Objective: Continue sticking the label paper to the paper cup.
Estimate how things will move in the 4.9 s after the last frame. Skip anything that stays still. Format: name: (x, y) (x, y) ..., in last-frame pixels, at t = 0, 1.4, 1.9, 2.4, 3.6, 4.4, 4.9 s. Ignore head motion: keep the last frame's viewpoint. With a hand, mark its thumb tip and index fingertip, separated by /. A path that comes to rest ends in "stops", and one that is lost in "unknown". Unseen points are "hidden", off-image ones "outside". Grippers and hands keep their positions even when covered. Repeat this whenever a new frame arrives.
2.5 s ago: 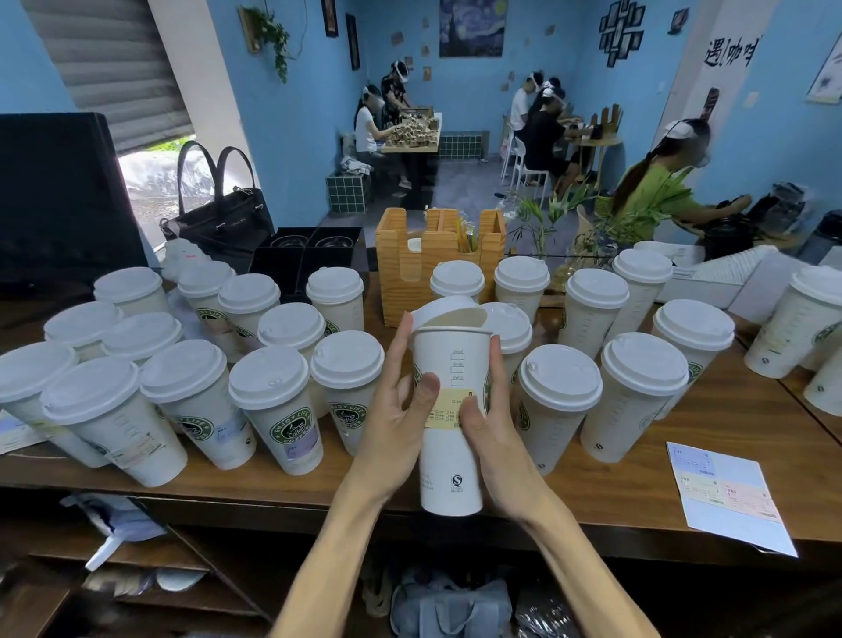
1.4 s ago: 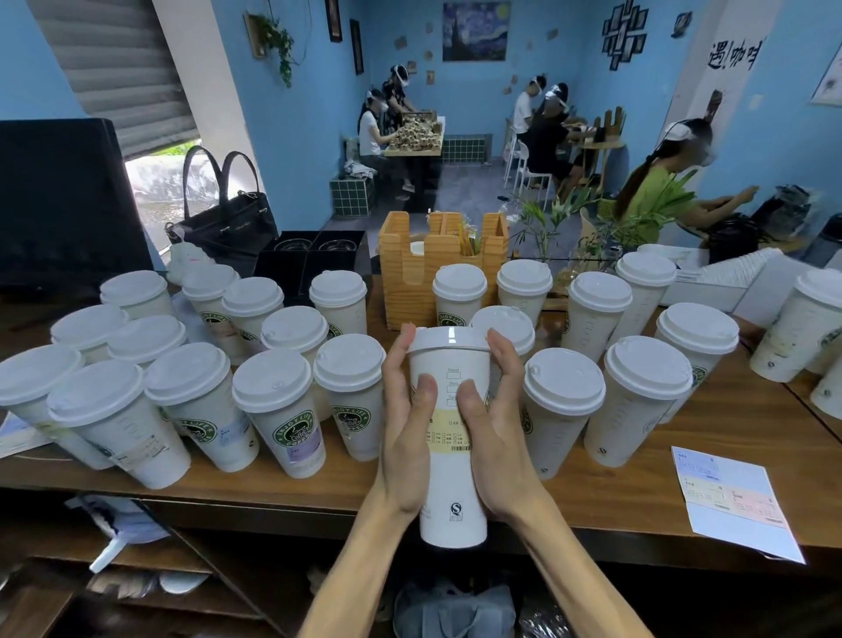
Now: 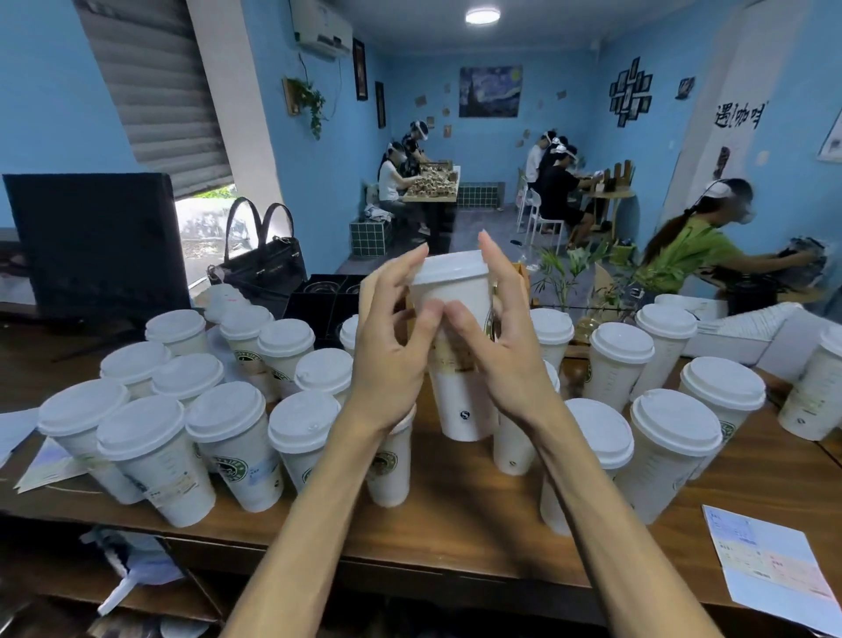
white lidded paper cup with yellow label: (458, 345) (396, 352) (402, 360) (406, 360) (450, 403) stops
white lidded paper cup with green logo: (481, 343) (481, 343) (481, 343) (481, 343) (480, 364) (484, 361) (490, 339)
white label backing sheet: (771, 568) (771, 568) (771, 568) (771, 568) (771, 568) outside outside
small purple label sticker: (730, 527) (730, 527) (730, 527) (730, 527) (730, 527) (745, 533) (763, 511)
left hand: (432, 298)/(425, 251) (399, 357)/(408, 339) (398, 360)/(407, 337) (410, 353)/(420, 330) (490, 360)/(496, 313) (498, 356)/(503, 310) (499, 329)/(504, 279)
right hand: (450, 301)/(479, 239) (404, 376)/(419, 339) (404, 379)/(421, 344) (407, 379)/(428, 332) (733, 535)/(795, 519) (720, 541)/(788, 537) (799, 533)/(797, 516)

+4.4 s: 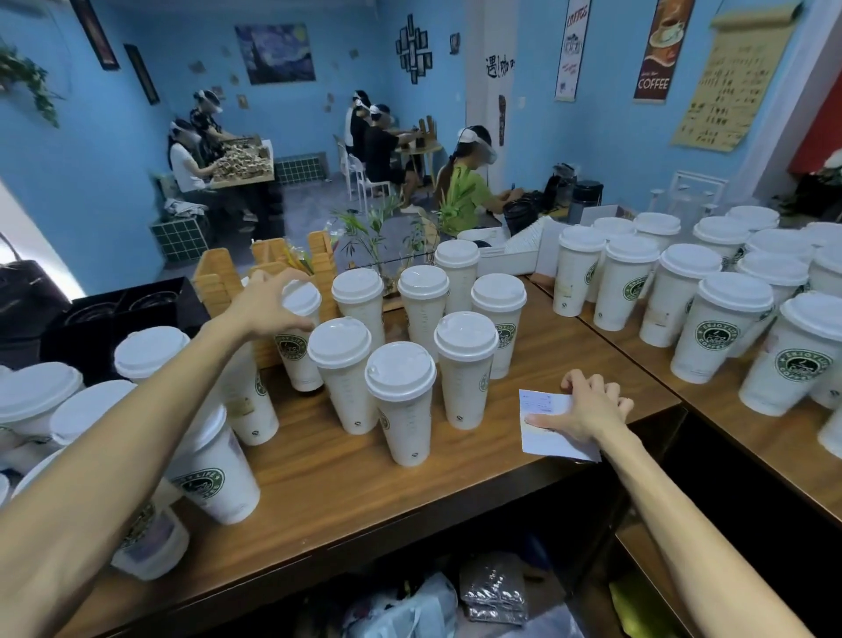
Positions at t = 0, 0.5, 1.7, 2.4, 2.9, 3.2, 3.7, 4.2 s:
white lidded paper cup with green logo: (299, 338) (293, 315) (161, 378) (263, 464) (281, 455) (275, 459) (249, 484) (249, 484)
white label backing sheet: (555, 425) (552, 411) (338, 337) (374, 419) (376, 422) (378, 424) (380, 421) (352, 470)
small purple label sticker: (537, 403) (541, 382) (294, 298) (339, 388) (341, 390) (343, 393) (342, 386) (299, 423)
left hand: (314, 329)/(308, 282) (303, 302)/(293, 250) (174, 320)/(131, 241) (303, 439)/(247, 401) (317, 448)/(268, 410) (314, 440)/(265, 400) (301, 400)/(293, 378) (341, 406)/(324, 385)
right hand: (524, 416)/(564, 393) (565, 388)/(562, 376) (340, 270)/(335, 268) (374, 366)/(369, 363) (373, 368)/(371, 364) (374, 370)/(372, 364) (377, 364)/(373, 360) (362, 459)/(343, 422)

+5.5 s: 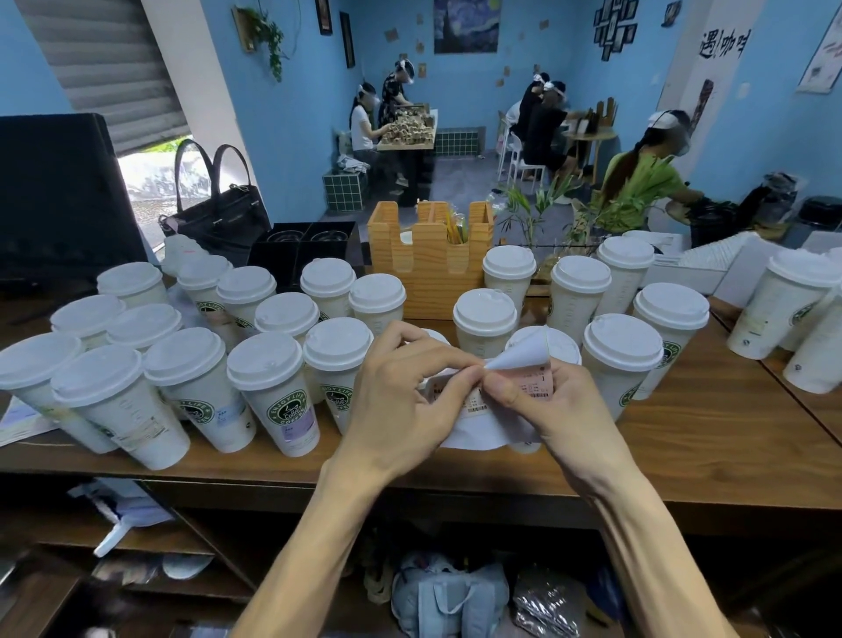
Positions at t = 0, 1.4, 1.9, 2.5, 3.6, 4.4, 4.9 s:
white label backing sheet: (493, 395) (507, 410) (511, 407) (512, 405) (533, 400) (733, 428) (688, 457)
small purple label sticker: (454, 375) (445, 348) (442, 342) (428, 332) (483, 349) (648, 347) (669, 359)
left hand: (473, 363)/(476, 364) (438, 323)/(441, 335) (430, 310)/(437, 326) (448, 316)/(437, 329) (478, 347)/(459, 309) (626, 338)/(624, 332) (649, 346)/(649, 340)
right hand: (493, 380)/(481, 369) (504, 399)/(500, 377) (511, 396)/(508, 374) (510, 393)/(508, 369) (552, 359)/(542, 350) (766, 395)/(753, 389) (707, 430)/(707, 435)

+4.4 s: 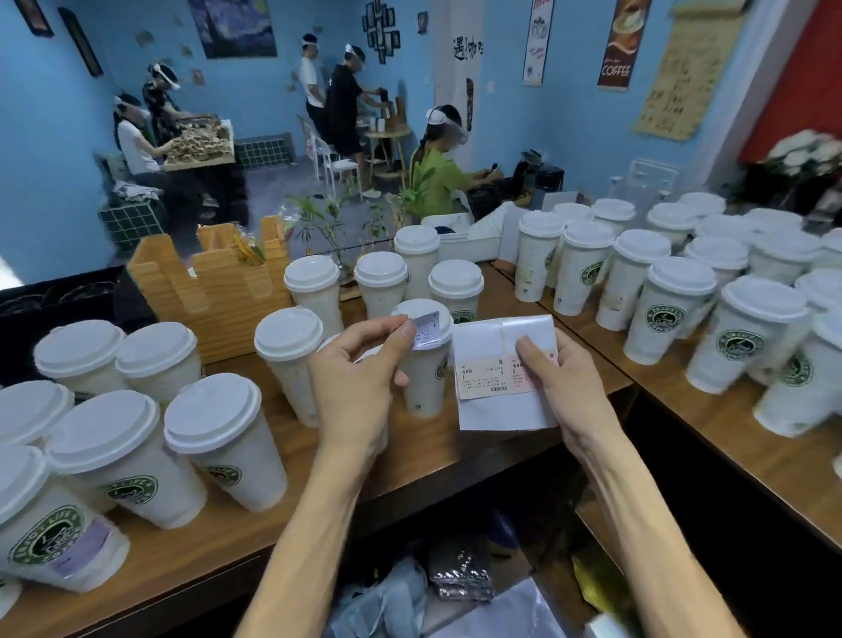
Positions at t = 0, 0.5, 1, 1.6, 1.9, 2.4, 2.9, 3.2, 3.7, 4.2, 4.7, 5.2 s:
white lidded paper cup with green logo: (149, 494) (149, 494) (149, 494) (149, 494) (149, 494) (149, 494) (149, 474) (55, 481) outside outside outside outside
white label backing sheet: (505, 374) (502, 401) (486, 407) (506, 405) stops
small purple label sticker: (424, 329) (447, 332) (446, 346) (380, 366) (287, 400) (245, 399) (259, 402) (261, 387) (242, 395) (226, 411) (220, 420) (209, 429)
left hand: (404, 327)/(402, 321) (429, 326)/(428, 320) (428, 340)/(427, 335) (370, 351)/(366, 343) (267, 391)/(250, 371) (229, 440)/(163, 392) (250, 444)/(197, 398) (219, 422)/(139, 373) (172, 416)/(102, 336) (155, 403)/(102, 331) (158, 407)/(105, 334) (143, 405)/(110, 333)
right hand: (521, 338)/(513, 336) (510, 373)/(512, 377) (502, 378)/(510, 375) (378, 346)/(382, 346) (292, 384)/(292, 385) (258, 383)/(261, 388) (267, 387)/(268, 390) (270, 373)/(273, 375) (239, 378)/(251, 375) (192, 434)/(231, 391) (173, 447)/(215, 317) (235, 379)/(214, 335)

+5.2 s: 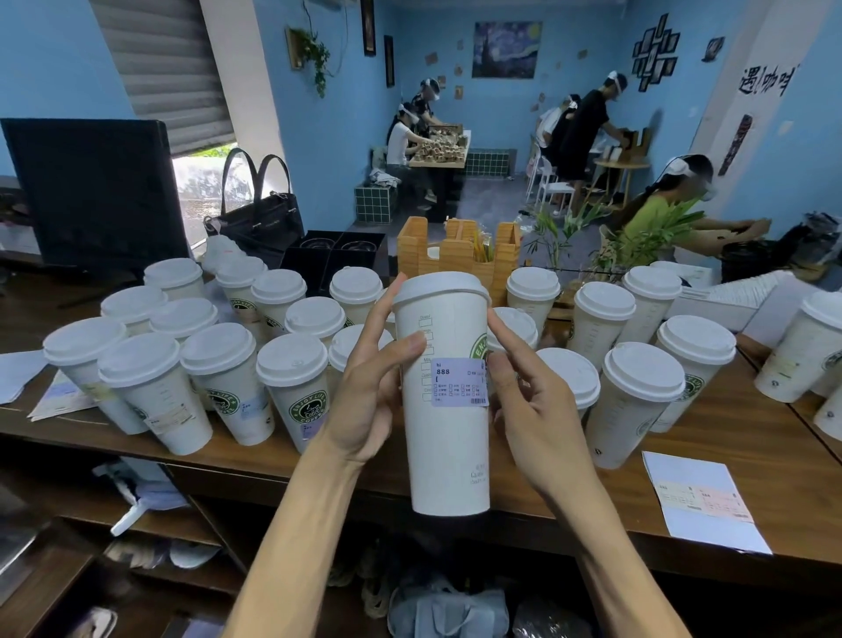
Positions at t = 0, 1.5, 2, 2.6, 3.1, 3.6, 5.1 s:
white lidded paper cup with green logo: (446, 392) (420, 379) (421, 256) (422, 189) (418, 209) (406, 235) (436, 284)
small purple label sticker: (459, 383) (447, 387) (449, 278) (440, 209) (434, 226) (421, 258) (446, 307)
left hand: (431, 344)/(413, 284) (433, 348)/(399, 284) (435, 214)/(411, 168) (434, 149)/(415, 132) (426, 180)/(410, 167) (418, 214)/(401, 205) (428, 260)/(428, 260)
right hand: (493, 352)/(491, 311) (431, 365)/(480, 304) (436, 241)/(466, 164) (428, 189)/(452, 134) (422, 214)/(444, 170) (414, 241)/(434, 207) (449, 268)/(455, 252)

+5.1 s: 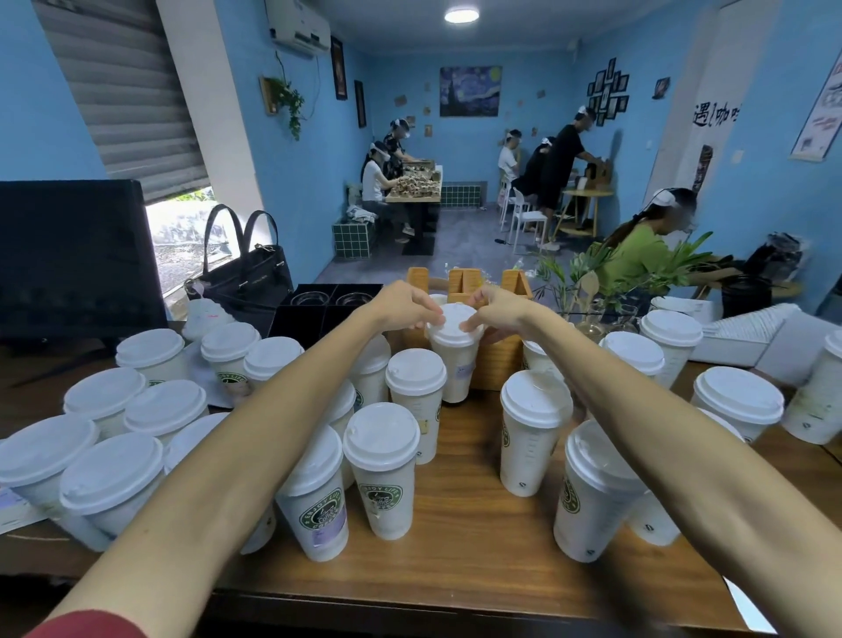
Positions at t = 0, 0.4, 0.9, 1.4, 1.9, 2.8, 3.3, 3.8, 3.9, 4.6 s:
white lidded paper cup with green logo: (531, 431) (531, 431) (531, 431) (531, 431) (531, 431) (542, 432) (542, 416) (653, 358) (690, 384) (614, 562)
white label backing sheet: (746, 608) (746, 608) (746, 608) (746, 608) (746, 608) (762, 574) (787, 580) outside outside (648, 532)
left hand: (441, 320)/(439, 319) (435, 335)/(440, 327) (433, 325)/(434, 314) (552, 348)/(557, 301) (535, 447)/(535, 367) (567, 443)/(528, 383) (558, 427)/(529, 364) (681, 353)/(560, 209) (719, 350)/(591, 213) (643, 514)/(514, 397)
right hand: (463, 327)/(466, 308) (457, 336)/(459, 319) (456, 321)/(460, 305) (586, 328)/(579, 304) (747, 513)/(747, 491) (751, 561)/(815, 546) (789, 563)/(821, 560) outside outside (650, 498)/(638, 468)

